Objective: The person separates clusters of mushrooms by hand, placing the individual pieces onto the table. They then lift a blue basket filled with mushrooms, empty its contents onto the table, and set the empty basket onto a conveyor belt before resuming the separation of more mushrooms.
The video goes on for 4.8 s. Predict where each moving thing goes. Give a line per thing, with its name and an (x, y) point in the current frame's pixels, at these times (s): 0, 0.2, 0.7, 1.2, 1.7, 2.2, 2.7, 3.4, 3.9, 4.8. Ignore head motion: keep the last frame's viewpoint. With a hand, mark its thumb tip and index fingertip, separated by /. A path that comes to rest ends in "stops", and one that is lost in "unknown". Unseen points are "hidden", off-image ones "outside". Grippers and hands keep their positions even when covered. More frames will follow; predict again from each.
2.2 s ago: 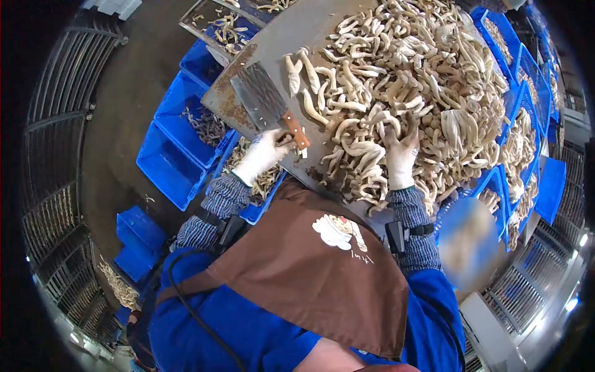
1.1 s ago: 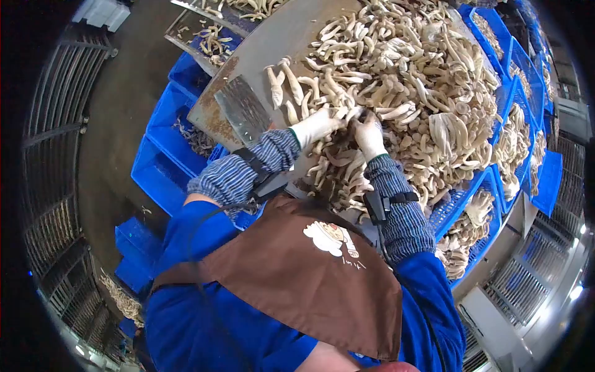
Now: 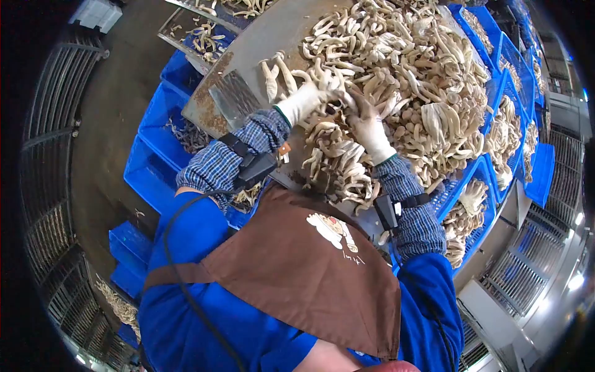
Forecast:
left hand: (340, 98)/(332, 95) (333, 91)/(322, 85) (327, 153)/(335, 136) (352, 111)/(350, 94) (338, 88)/(342, 75) (314, 163)/(328, 155) (344, 124)/(346, 112) (341, 132)/(341, 122) (335, 121)/(334, 97) (336, 119)/(341, 111)
right hand: (350, 110)/(352, 92) (360, 109)/(367, 93) (359, 155)/(351, 138) (355, 120)/(353, 104) (360, 101)/(372, 84) (358, 148)/(367, 134) (350, 138)/(358, 126) (347, 121)/(347, 118) (355, 129)/(377, 113) (380, 164)/(399, 158)

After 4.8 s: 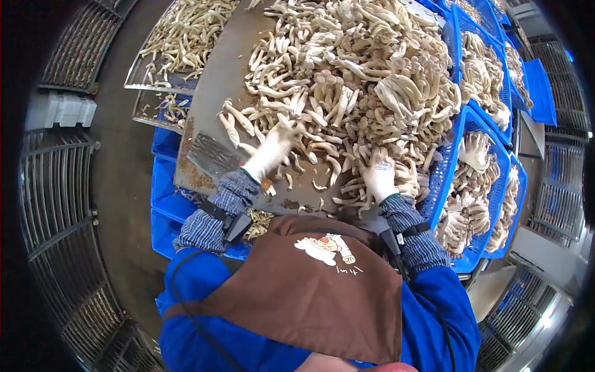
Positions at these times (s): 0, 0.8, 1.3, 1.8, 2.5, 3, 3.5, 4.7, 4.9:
handful of small mushrooms: hidden (312, 141) (285, 130) (314, 146) (305, 137) (295, 139) (281, 131) (268, 120) (289, 118)
left hand: (293, 141)/(297, 131) (317, 150)/(321, 143) (293, 134)/(289, 124) (318, 161)/(321, 141) (315, 146)/(318, 136) (298, 149)/(300, 132) (284, 128)/(285, 127) (277, 122)/(276, 115) (304, 124)/(297, 107)
right hand: (359, 162)/(376, 148) (337, 141)/(336, 135) (344, 161)/(335, 146) (325, 142)/(327, 127) (318, 145)/(321, 135) (341, 160)/(338, 141) (314, 187)/(307, 181) (307, 93)/(311, 88) (305, 113)/(304, 101)

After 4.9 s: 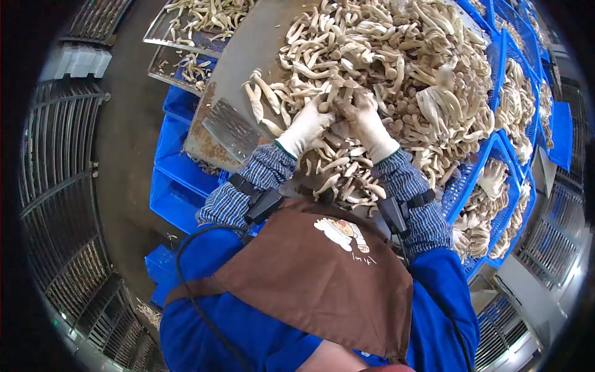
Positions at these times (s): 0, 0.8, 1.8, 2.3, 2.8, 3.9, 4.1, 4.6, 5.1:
handful of small mushrooms: (324, 105) (303, 116) hidden hidden hidden hidden hidden hidden hidden
left hand: (340, 115)/(334, 95) (308, 118)/(300, 100) (300, 124)/(298, 105) (363, 78)/(369, 51) (328, 79)/(326, 71) (318, 108)/(316, 92) (301, 100)/(297, 92) (322, 106)/(324, 95) (300, 78)/(303, 58)
right hand: (343, 103)/(344, 91) (352, 113)/(368, 101) (365, 108)/(361, 88) (367, 131)/(373, 107) (368, 124)/(377, 109) (355, 108)/(354, 99) (316, 168)/(314, 149) (329, 119)/(330, 107) (345, 61)/(353, 51)

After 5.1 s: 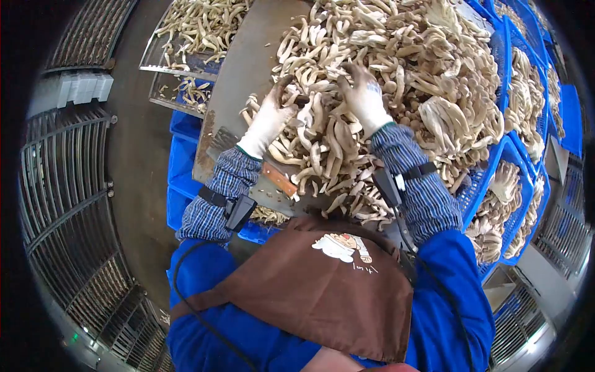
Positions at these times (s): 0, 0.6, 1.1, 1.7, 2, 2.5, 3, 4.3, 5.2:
handful of small mushrooms: hidden hidden hidden hidden hidden hidden hidden (305, 112) (304, 76)
left hand: (294, 106)/(295, 83) (317, 64)/(312, 60) (311, 65)/(305, 59) (302, 78)/(293, 70) (283, 126)/(284, 121) (251, 229)/(249, 225) (284, 106)/(279, 90) (309, 122)/(308, 104) (307, 86)/(308, 73)
right hand: (339, 80)/(347, 66) (361, 89)/(359, 80) (337, 116)/(340, 104) (350, 77)/(356, 69) (352, 80)/(363, 69) (312, 82)/(318, 71) (343, 92)/(343, 92) (310, 125)/(310, 98) (370, 88)/(370, 82)

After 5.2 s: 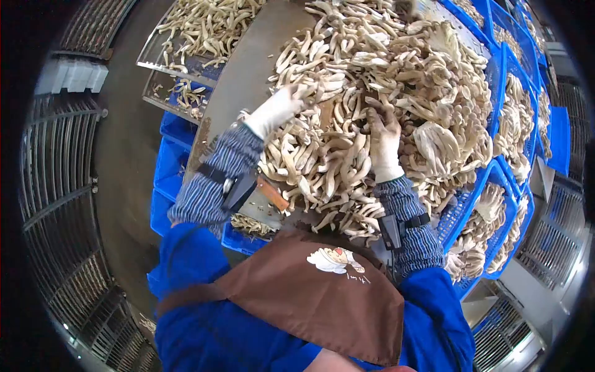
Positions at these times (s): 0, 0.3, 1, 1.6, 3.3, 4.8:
handful of small mushrooms: (307, 93) (291, 147) hidden hidden hidden hidden
left hand: (309, 104)/(310, 91) (291, 158)/(288, 141) (259, 225)/(262, 221) (319, 150)/(308, 128) (315, 134)/(312, 113) (319, 132)/(320, 122)
right hand: (371, 112)/(371, 106) (326, 96)/(330, 87) (343, 97)/(362, 73) (363, 144)/(357, 138) (358, 110)/(356, 109) (344, 144)/(342, 124)

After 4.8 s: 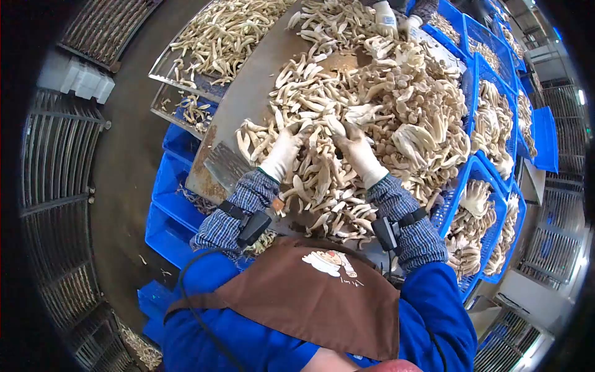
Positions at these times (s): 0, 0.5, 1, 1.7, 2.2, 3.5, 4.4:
white mushroom cluster: (363, 114) (354, 114) (328, 121) (298, 137) (303, 129) (276, 122) (252, 119)
left hand: (311, 131)/(312, 125) (314, 136)/(303, 116) (332, 137)/(327, 117) (307, 147)/(311, 143) (312, 141)/(310, 127) (289, 136)/(293, 132) (257, 133)/(253, 110)
right hand: (332, 138)/(331, 124) (356, 115)/(361, 103) (340, 139)/(341, 111) (327, 151)/(328, 143) (323, 153)/(327, 128) (337, 121)/(335, 123) (317, 152)/(318, 148)

